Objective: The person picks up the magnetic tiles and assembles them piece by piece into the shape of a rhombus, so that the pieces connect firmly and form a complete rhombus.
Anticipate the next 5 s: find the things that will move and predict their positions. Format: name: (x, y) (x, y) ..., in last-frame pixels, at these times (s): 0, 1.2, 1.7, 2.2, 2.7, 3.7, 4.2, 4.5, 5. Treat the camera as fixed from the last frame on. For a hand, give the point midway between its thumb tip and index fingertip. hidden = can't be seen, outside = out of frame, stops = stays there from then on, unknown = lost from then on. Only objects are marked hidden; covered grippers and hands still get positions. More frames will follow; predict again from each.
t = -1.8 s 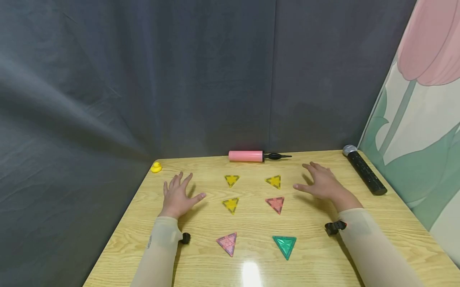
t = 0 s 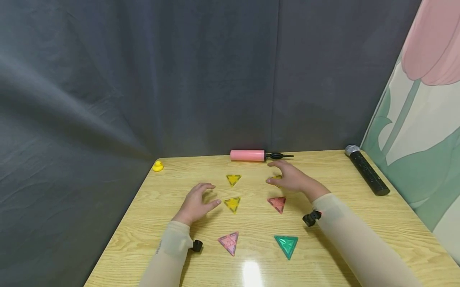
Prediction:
yellow triangular magnetic tile: (233, 204) (233, 203) (226, 202) (220, 204) stops
left hand: (222, 193) (239, 204) (233, 204) (225, 205) stops
right hand: (272, 172) (259, 175) (254, 177) (249, 177) (244, 177) (238, 180) (240, 181) (240, 180) (242, 177)

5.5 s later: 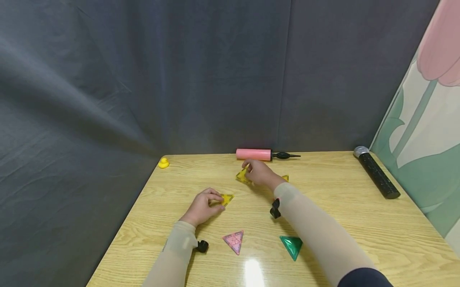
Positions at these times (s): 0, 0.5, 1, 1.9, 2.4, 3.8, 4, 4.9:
yellow triangular magnetic tile: (226, 199) (227, 199) (229, 199) (235, 202) (240, 203) (244, 206) stops
yellow triangular magnetic tile: (243, 175) (243, 175) (246, 176) (250, 185) (253, 190) (249, 196) stops
left hand: (230, 204) (230, 204) (231, 204) (238, 207) (241, 210) (244, 212) stops
right hand: (249, 171) (250, 169) (253, 172) (257, 181) (259, 184) (256, 191) (255, 192) (257, 199)

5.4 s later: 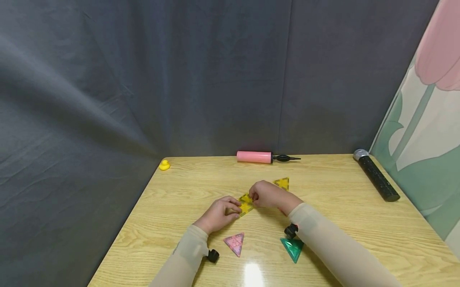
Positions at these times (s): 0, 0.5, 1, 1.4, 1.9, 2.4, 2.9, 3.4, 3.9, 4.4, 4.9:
left hand: (246, 214) (246, 214) (246, 214) (245, 214) (243, 218) (241, 226) (244, 233) (245, 237) stops

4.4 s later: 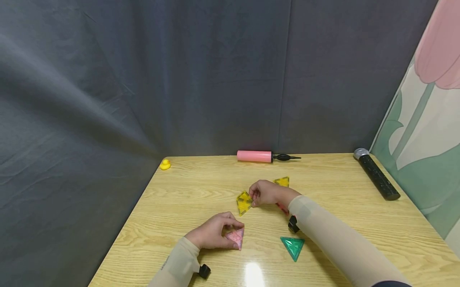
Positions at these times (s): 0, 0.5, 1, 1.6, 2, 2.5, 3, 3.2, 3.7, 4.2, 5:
pink triangular magnetic tile: (236, 237) (236, 236) (235, 231) (236, 224) (233, 215) (226, 204) (223, 198) (223, 197) (225, 193) (226, 192) (229, 194)
left hand: (247, 237) (249, 237) (248, 231) (242, 221) (239, 215) (229, 202) (225, 199) (225, 197) (227, 193) (230, 192) (233, 193)

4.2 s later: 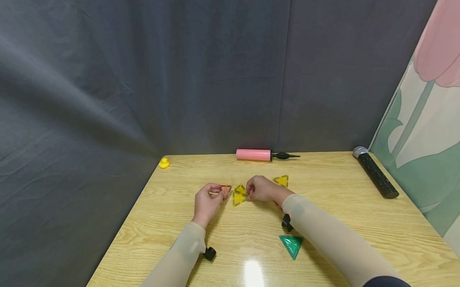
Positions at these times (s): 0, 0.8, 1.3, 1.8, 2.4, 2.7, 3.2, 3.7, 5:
pink triangular magnetic tile: (225, 191) (228, 193) (228, 192) (229, 192) (230, 193) (231, 193) stops
left hand: (228, 190) (232, 192) (235, 192) (238, 192) (239, 192) stops

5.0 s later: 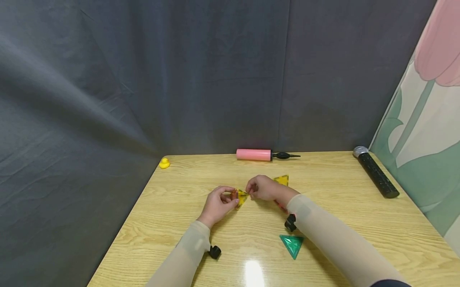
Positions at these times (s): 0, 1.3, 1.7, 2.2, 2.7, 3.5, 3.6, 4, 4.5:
yellow triangular magnetic tile: (241, 200) (237, 198) (234, 197) (233, 196) (230, 197) (229, 196) (229, 196) (229, 197) hidden
yellow triangular magnetic tile: (241, 193) (237, 191) (235, 191) (233, 191) (230, 190) stops
pink triangular magnetic tile: (234, 195) (230, 195) (227, 194) (226, 194) stops
pinkish-red triangular magnetic tile: (280, 206) (280, 206) (280, 206) (280, 206) (280, 206) (283, 203) (283, 203) (285, 202) (287, 198)
left hand: (242, 195) (238, 194) (236, 194) (234, 194) (231, 193) (230, 192) (229, 191) (229, 189) (236, 190)
right hand: (255, 195) (279, 193) (285, 191) (288, 192) (288, 195) (287, 202) (287, 203) (289, 204) (292, 198)

